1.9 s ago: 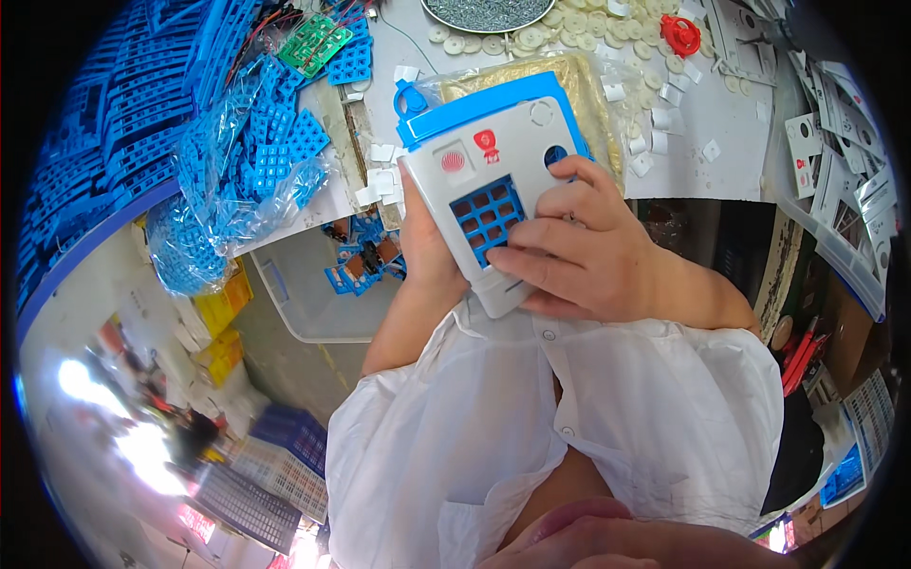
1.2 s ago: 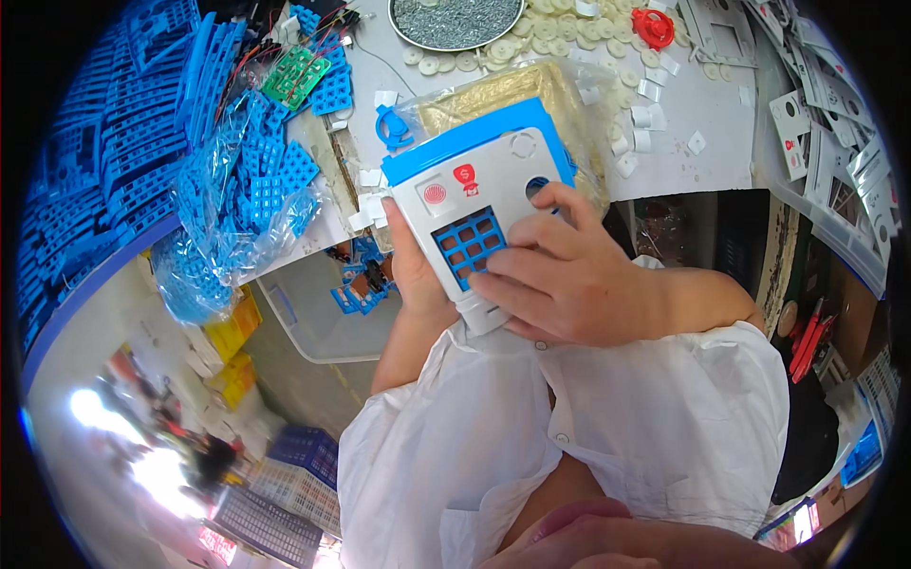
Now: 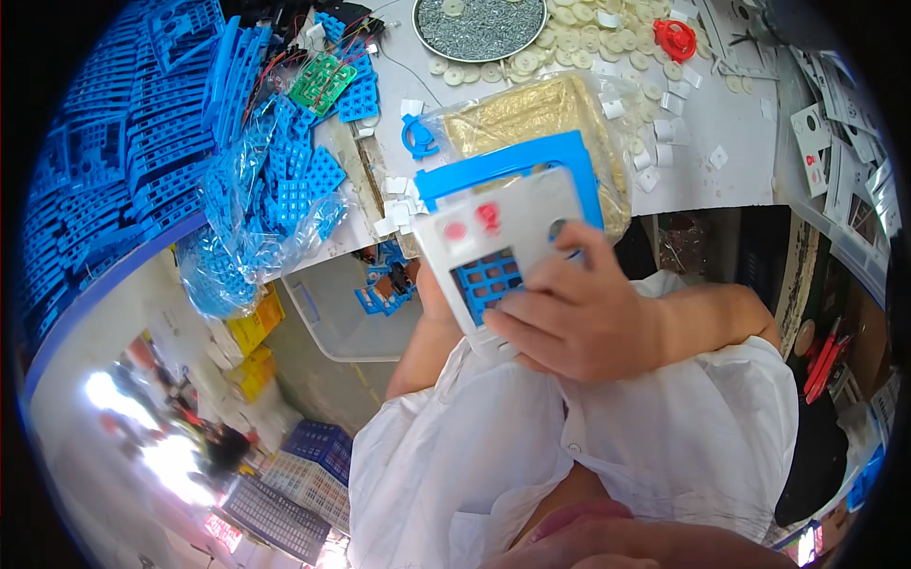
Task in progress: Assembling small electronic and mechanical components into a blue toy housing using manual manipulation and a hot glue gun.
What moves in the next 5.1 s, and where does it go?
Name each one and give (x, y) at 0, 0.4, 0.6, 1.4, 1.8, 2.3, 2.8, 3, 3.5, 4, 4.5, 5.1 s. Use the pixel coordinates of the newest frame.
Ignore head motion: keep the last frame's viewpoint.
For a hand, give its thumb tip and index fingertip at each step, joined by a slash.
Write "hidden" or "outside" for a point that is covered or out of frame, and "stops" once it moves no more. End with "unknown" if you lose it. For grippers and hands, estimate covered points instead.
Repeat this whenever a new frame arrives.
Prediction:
white printed faceplate: (507, 250) (467, 241) (477, 218) (461, 148) (448, 191) (457, 240) (458, 217) (460, 213) (471, 234) (474, 258) stops
blue toy housing frame: (510, 220) (481, 198) (483, 189) (460, 172) (447, 170) (459, 212) (463, 196) (465, 194) (472, 212) (471, 228) stops
left hand: (396, 222)/(478, 185) (379, 208)/(454, 162) (395, 185)/(453, 149) (350, 126)/(411, 104) (328, 160)/(397, 121) (366, 263)/(403, 174) (321, 219)/(388, 147) (323, 216)/(386, 148) (326, 249)/(400, 161) (371, 288)/(428, 190) (422, 291)/(442, 211) (421, 282)/(413, 223)
right hand: (531, 334)/(509, 316) (528, 314)/(494, 288) (532, 294)/(494, 263) (484, 222)/(457, 158) (507, 248)/(451, 234) (537, 251)/(535, 100) (519, 202)/(519, 192) (518, 194)/(521, 193) (542, 218)/(537, 218) (545, 246)/(556, 249) (550, 247)/(561, 248) (542, 264)/(537, 170)

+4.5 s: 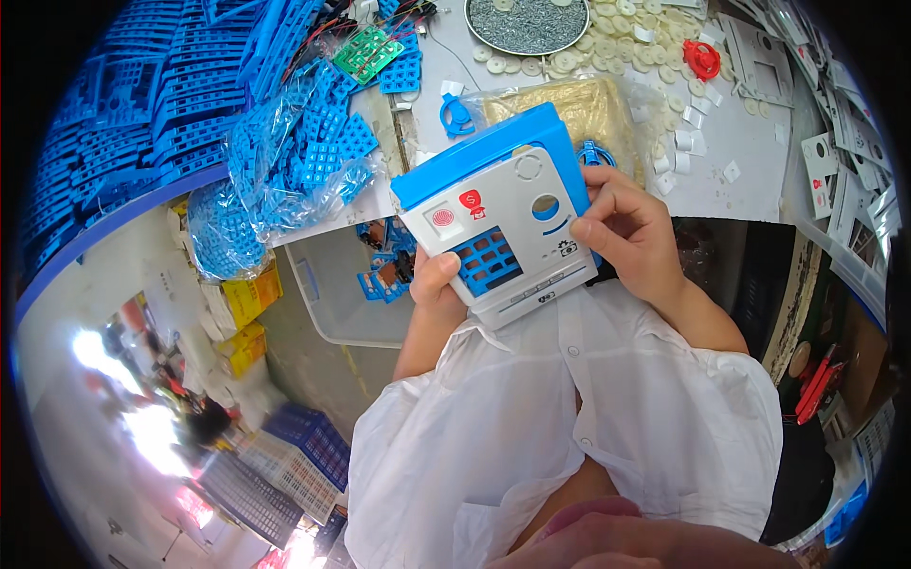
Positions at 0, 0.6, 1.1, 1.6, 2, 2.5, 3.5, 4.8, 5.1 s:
white printed faceplate: (498, 233) (499, 237) (505, 247) (507, 253) (501, 232) (520, 142) (519, 169) (519, 161) (534, 184)
blue toy housing frame: (497, 208) (496, 205) (504, 211) (502, 214) (503, 209) (520, 129) (524, 153) (523, 143) (540, 203)
left hand: (445, 258)/(471, 188) (446, 248)/(442, 195) (467, 264)/(425, 207) (466, 265)/(419, 207) (447, 229)/(428, 187) (474, 221)/(485, 189) (453, 218)/(476, 178) (431, 178)/(448, 164) (460, 165)/(485, 141)
right hand: (574, 229)/(583, 232) (566, 242)/(568, 157) (553, 238)/(550, 176) (552, 228)/(548, 182) (543, 214)/(535, 173) (588, 191)/(575, 143) (594, 229)/(589, 175) (600, 218)/(596, 166) (624, 179)/(620, 163)

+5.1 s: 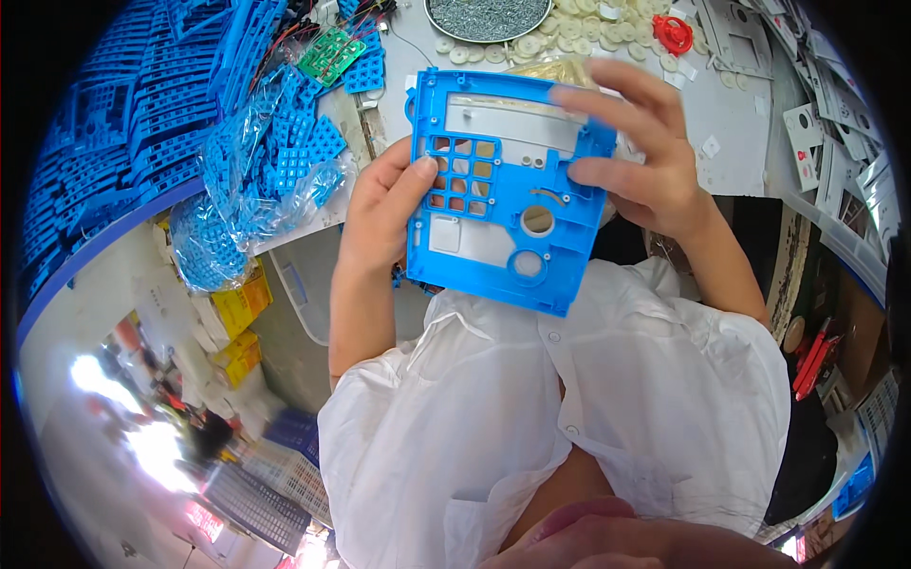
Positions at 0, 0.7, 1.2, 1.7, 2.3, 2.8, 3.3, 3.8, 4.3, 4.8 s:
white printed faceplate: (498, 174) (522, 193) (496, 128) (527, 141) (525, 137) (524, 127) stops
blue toy housing frame: (507, 192) (529, 199) (504, 132) (533, 147) (532, 144) stops
small white plastic disc: hidden hidden hidden hidden hidden hidden (614, 51) (594, 94) (566, 152) (564, 153)
left hand: (421, 161)/(448, 134) (448, 143)/(466, 125) (414, 101)/(412, 80) (478, 185)/(455, 130) (491, 193)/(495, 148) (518, 216)/(528, 185) (521, 212)/(529, 184) (523, 209)/(536, 177) (543, 205)/(553, 168) (541, 205)/(556, 167)
right hand: (593, 160)/(583, 144) (590, 171)/(586, 90) (587, 140)/(583, 74) (584, 164)/(585, 105) (595, 145)/(587, 116) (626, 37)/(633, 38) (619, 58)/(614, 44) (647, 68)/(647, 59) (574, 153)/(589, 158) (575, 156)/(584, 149)

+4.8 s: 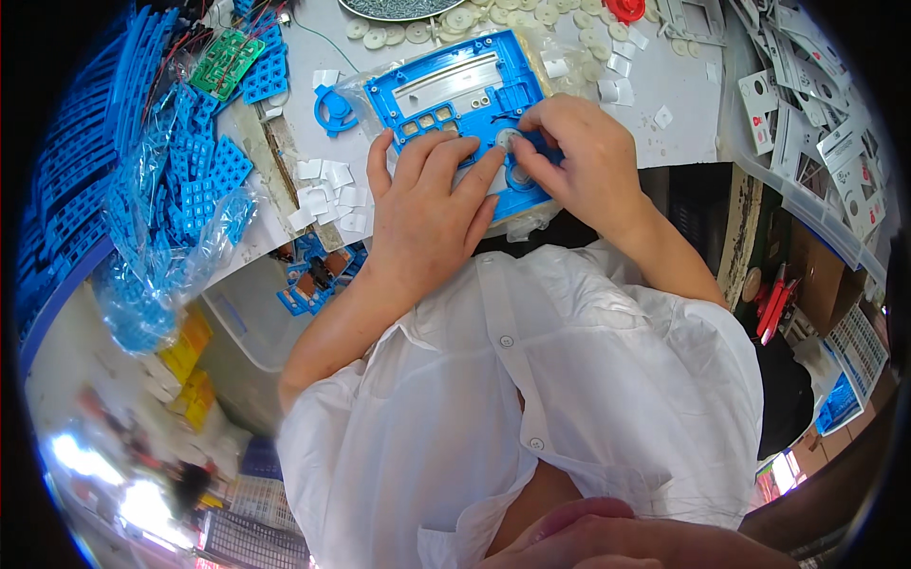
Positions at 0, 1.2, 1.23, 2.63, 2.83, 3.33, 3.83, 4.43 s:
right hand: (520, 141)/(531, 133) (518, 130)/(527, 124) (518, 130)/(527, 124) (540, 161)/(512, 135) (539, 160)/(513, 137) (538, 156)/(510, 137) (534, 167)/(501, 145) (522, 129)/(523, 114)

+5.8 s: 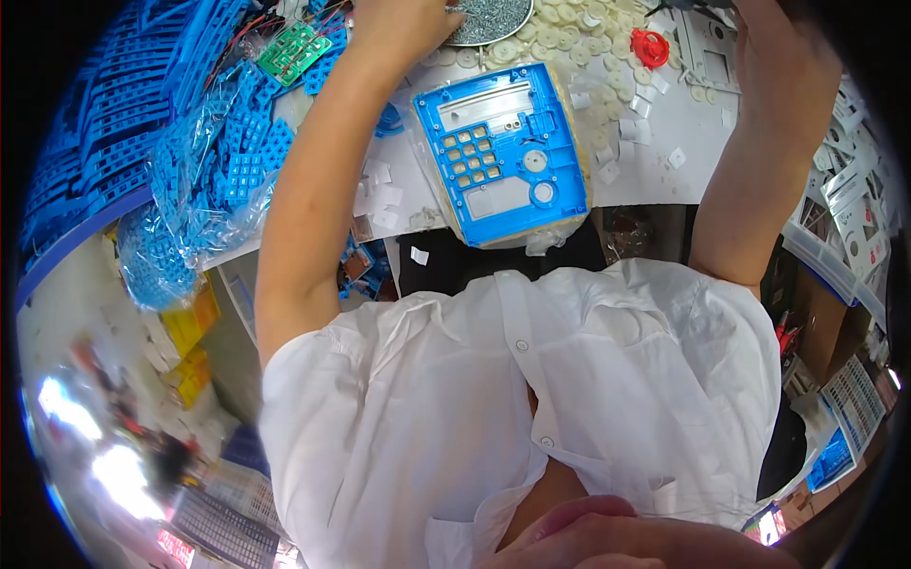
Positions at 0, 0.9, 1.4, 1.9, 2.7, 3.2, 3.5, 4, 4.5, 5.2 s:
gray electric screwdriver: (705, 4) (773, 145) (739, 164) (679, 172) (779, 37) (775, 33) (771, 30) (765, 24) stops
blue rubber keypad: (323, 68) (323, 68) (323, 68) (323, 68) (323, 68) (323, 68) (323, 68) (345, 51) (382, 97) (477, 157)
left hand: (461, 17)/(453, 9) (539, 149)/(540, 143) (540, 174)/(538, 164) (527, 175)/(525, 163) (353, 153)/(347, 141) (295, 77)/(290, 59) (332, 85)/(326, 71) (350, 65)/(334, 55) (361, 103)/(372, 98) (438, 206)/(443, 185)

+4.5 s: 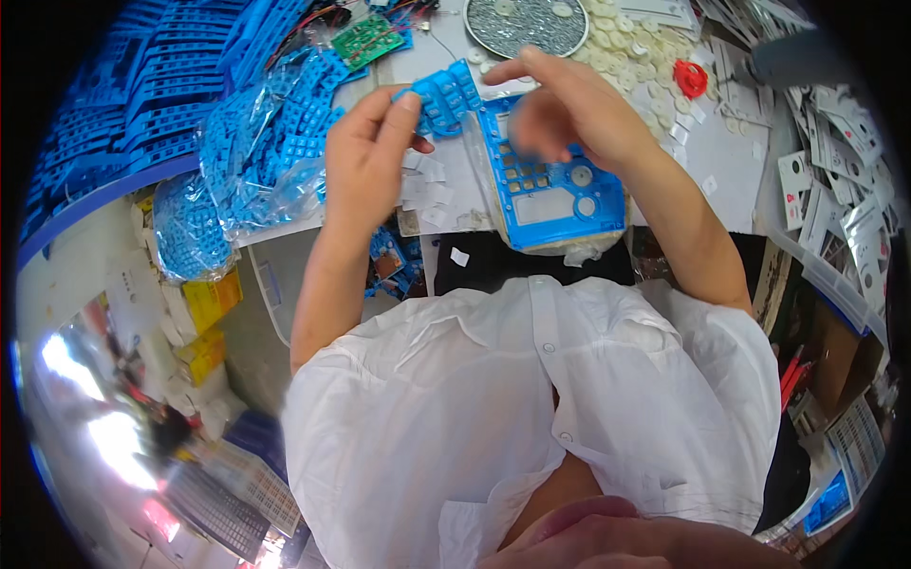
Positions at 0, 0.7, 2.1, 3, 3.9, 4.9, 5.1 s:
blue rubber keypad: (441, 102) (524, 168) stops
green and brown circuit board with wires: (367, 41) (367, 41) (374, 33) (449, 118) (392, 123) (392, 103) (366, 105)
left hand: (420, 106)/(428, 103) (483, 213)/(490, 192) (367, 54)/(355, 41) (426, 141)/(443, 117) (376, 146)/(391, 105) (363, 131)/(398, 89) (351, 134)/(370, 97)
right hand: (514, 81)/(489, 95) (521, 159)/(498, 146) (571, 216)/(558, 170) (490, 95)/(486, 94) (508, 63)/(475, 89) (472, 117)/(454, 103) (469, 145)/(432, 131)

